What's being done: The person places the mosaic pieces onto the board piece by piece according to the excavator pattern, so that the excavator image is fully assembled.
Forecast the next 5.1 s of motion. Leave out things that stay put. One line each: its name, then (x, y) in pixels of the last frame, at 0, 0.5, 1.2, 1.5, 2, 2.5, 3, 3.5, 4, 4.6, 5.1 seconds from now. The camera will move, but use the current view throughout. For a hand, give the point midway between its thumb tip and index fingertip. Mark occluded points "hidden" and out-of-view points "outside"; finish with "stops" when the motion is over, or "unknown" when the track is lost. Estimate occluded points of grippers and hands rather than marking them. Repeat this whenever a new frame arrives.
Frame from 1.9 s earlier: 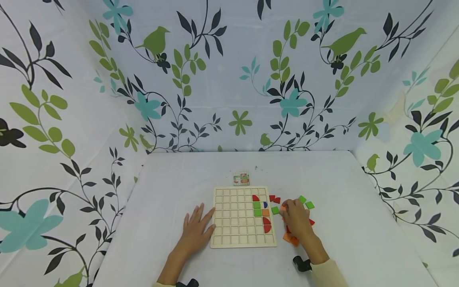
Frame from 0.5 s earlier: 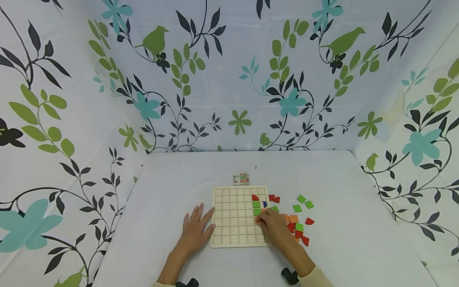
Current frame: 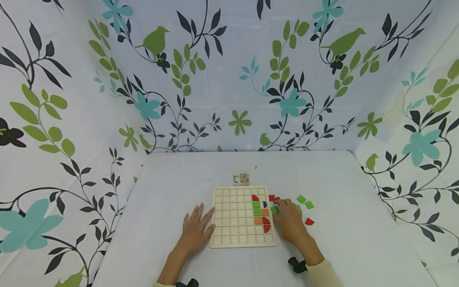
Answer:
green square tile: (275, 210) (275, 209) (278, 220) (275, 222) (259, 228) stops
right hand: (268, 208) (269, 209) (272, 220) (268, 223) (253, 230) (254, 231) (254, 231) (268, 216) (286, 214) (288, 216) (284, 212)

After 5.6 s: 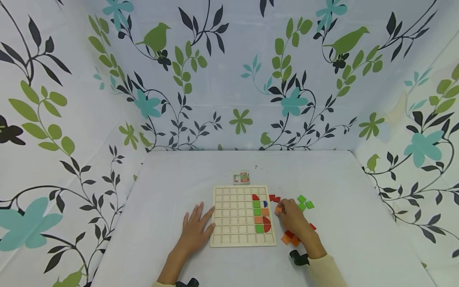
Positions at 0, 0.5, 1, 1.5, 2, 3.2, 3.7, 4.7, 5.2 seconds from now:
orange square tile: (278, 210) (256, 198) (249, 197) stops
red quarter-circle tile: (277, 199) (277, 199) (277, 199) (277, 199) (277, 199) (277, 202) (267, 201) (249, 205) (249, 205)
right hand: (273, 209) (251, 198) (242, 199) (242, 199) (244, 198) (273, 203) (262, 202) (245, 207) (278, 194)

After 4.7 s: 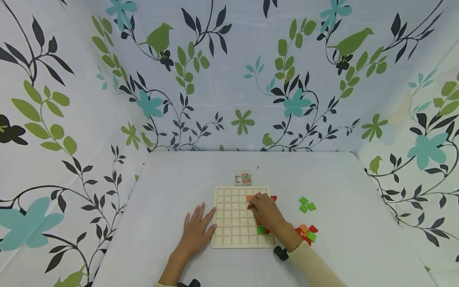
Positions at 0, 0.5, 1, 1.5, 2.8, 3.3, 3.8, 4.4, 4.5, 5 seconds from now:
green square tile: (303, 200) (305, 201) (307, 202) (304, 202) (252, 213) stops
right hand: (246, 208) (280, 196) (298, 200) (297, 201) (246, 215) (247, 215) (299, 209) (311, 209) stops

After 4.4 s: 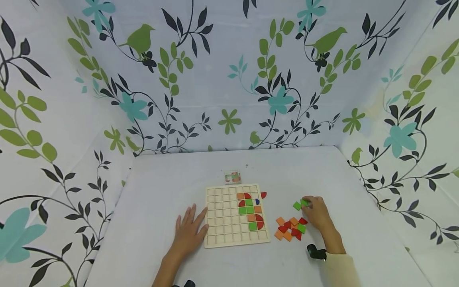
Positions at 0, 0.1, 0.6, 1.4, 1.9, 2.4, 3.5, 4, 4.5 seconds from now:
green square tile: (304, 203) (304, 203) (305, 204) (286, 203) (244, 217) stops
green square tile: (297, 206) (297, 206) (297, 206) (297, 206) (297, 206) (297, 206) (297, 206) (287, 205) (270, 208)
right hand: (299, 203) (299, 203) (298, 203) (278, 204) (239, 222) (237, 222) (266, 206) (280, 205) (265, 207)

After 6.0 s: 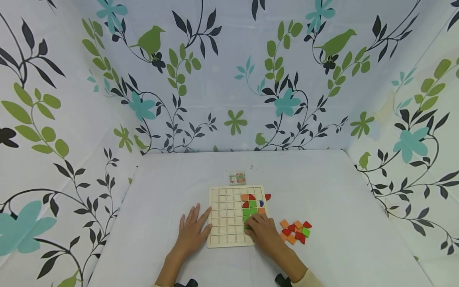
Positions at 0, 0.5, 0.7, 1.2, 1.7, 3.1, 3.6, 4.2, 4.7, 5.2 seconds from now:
red quarter-circle tile: (268, 196) (268, 196) (268, 196) (268, 196) (268, 195) (271, 193) (272, 191) (259, 187) (237, 197) (237, 197)
right hand: (241, 230) (241, 231) (242, 230) (249, 220) (262, 196) (265, 193) (266, 192) (254, 188) (234, 198) (241, 200)

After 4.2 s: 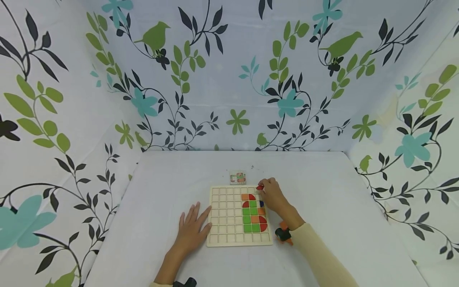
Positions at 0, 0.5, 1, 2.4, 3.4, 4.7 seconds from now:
red quarter-circle tile: (260, 187) (237, 197) stops
orange square tile: (298, 225) (298, 225) (298, 225) (289, 219) (282, 204) (239, 204)
right hand: (255, 188) (234, 198) (241, 200) (285, 219) (278, 204) (235, 206)

